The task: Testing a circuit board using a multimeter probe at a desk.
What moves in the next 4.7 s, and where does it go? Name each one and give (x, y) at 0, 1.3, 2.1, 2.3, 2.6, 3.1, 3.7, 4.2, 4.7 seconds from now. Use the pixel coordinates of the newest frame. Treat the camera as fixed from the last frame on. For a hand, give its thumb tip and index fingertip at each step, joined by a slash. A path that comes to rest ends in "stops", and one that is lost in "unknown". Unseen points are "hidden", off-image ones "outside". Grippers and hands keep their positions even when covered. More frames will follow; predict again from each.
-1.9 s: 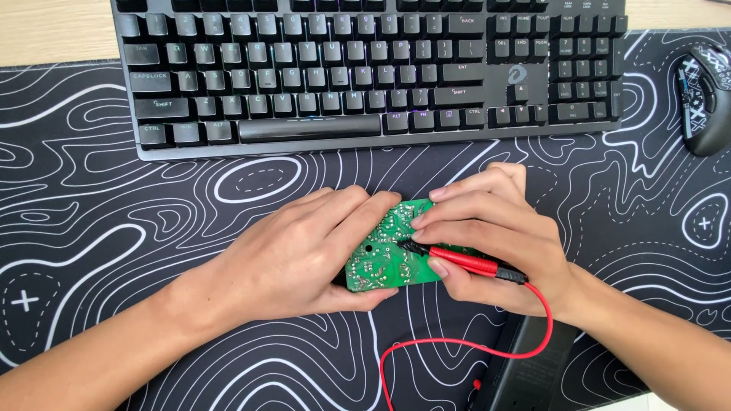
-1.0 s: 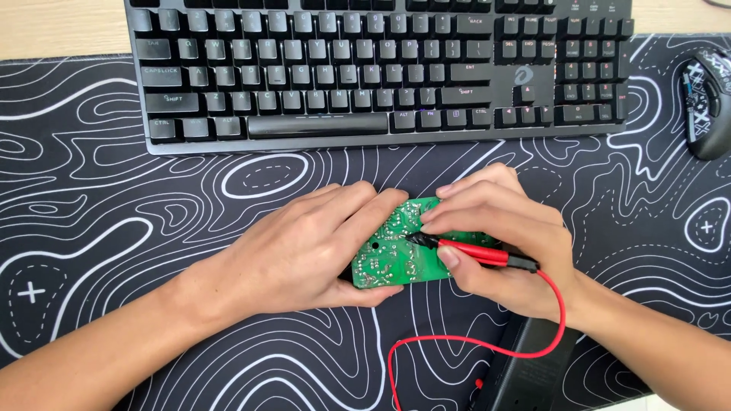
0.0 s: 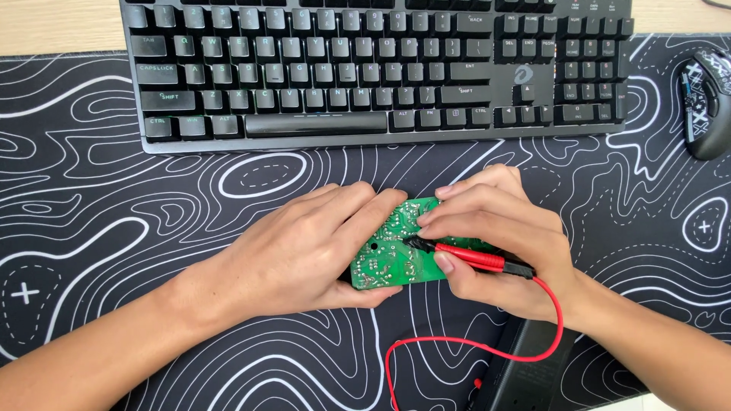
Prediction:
red multimeter probe: (471, 257) (479, 243) (477, 242) (482, 238) (496, 236) (511, 223) (509, 225) (503, 223) (508, 218)
green circuit board: (418, 242) (427, 241) (429, 242) (428, 241) (427, 240) (428, 241) (429, 239) (428, 239) (432, 234)
left hand: (398, 289)/(403, 199) (408, 294)/(411, 195) (410, 295)/(410, 197) (409, 294)/(409, 197) (409, 294)/(408, 195) (405, 293)/(408, 195) (405, 292)/(407, 193) (405, 291)/(408, 194) (414, 291)/(409, 196)
right hand: (437, 255)/(426, 239) (449, 245)/(437, 222) (452, 245)/(435, 217) (455, 244)/(439, 217) (469, 234)/(451, 212) (481, 214)/(466, 209) (479, 216)/(465, 212) (474, 215)/(460, 210) (481, 218)/(461, 213)

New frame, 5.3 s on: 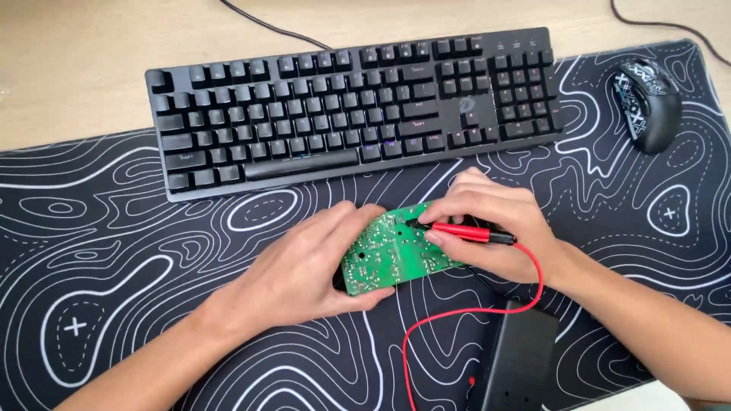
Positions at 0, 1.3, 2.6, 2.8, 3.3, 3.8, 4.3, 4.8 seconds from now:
red multimeter probe: (461, 232) (445, 228) (448, 221) (442, 220) (446, 215) (446, 220) (437, 222) (428, 223)
right hand: (426, 240)/(424, 221) (419, 237)/(411, 218) (421, 232)/(412, 214) (418, 229)/(404, 210) (423, 226)/(409, 205) (421, 224)/(410, 208) (414, 231)/(400, 214) (409, 230)/(396, 212)

